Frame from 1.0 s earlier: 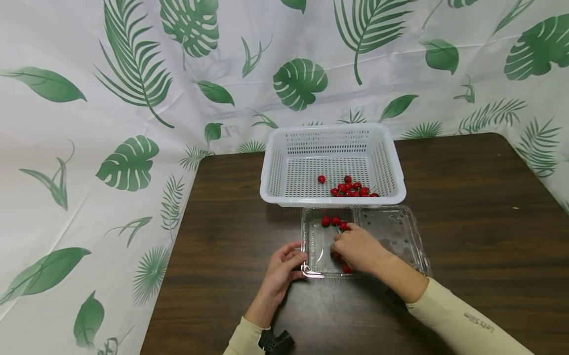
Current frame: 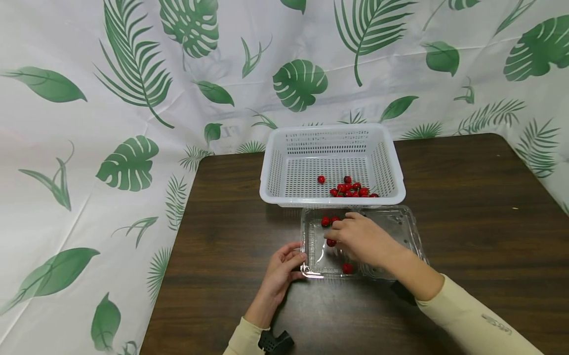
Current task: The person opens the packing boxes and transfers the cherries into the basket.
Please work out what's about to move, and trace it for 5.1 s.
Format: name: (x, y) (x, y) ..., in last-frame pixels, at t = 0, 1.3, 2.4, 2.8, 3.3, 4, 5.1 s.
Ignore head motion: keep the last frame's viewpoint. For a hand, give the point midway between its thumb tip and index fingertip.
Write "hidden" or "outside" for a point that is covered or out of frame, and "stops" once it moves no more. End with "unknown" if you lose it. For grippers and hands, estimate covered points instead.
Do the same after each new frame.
red cherry: (331, 242) (357, 190) hidden hidden hidden hidden hidden
right hand: (334, 243) (359, 191) (338, 221) (343, 237) (343, 236) (343, 238) (344, 217)

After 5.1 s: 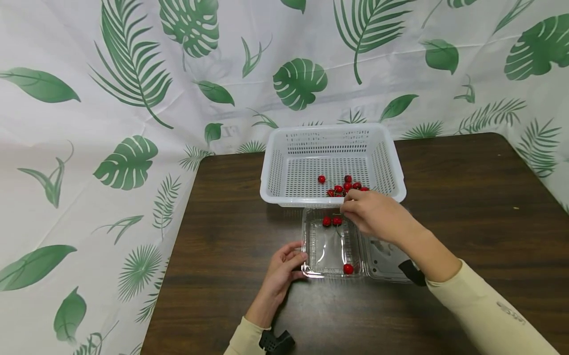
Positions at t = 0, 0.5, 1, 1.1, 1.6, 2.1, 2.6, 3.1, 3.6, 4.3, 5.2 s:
right hand: (345, 217) (362, 201) (370, 195) (370, 195) (365, 193) (335, 229) (342, 239) (340, 246) (330, 235) (348, 200) (370, 193)

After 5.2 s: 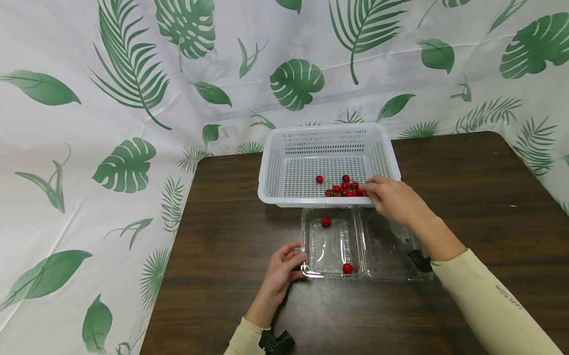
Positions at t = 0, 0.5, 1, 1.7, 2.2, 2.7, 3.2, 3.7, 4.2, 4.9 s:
red cherry: (348, 267) (348, 267) (348, 267) hidden hidden (335, 226) (349, 198) hidden hidden hidden
right hand: (367, 192) (352, 201) (345, 258) (349, 266) (343, 260) (337, 229) (349, 201) (356, 192) (355, 192) (324, 228)

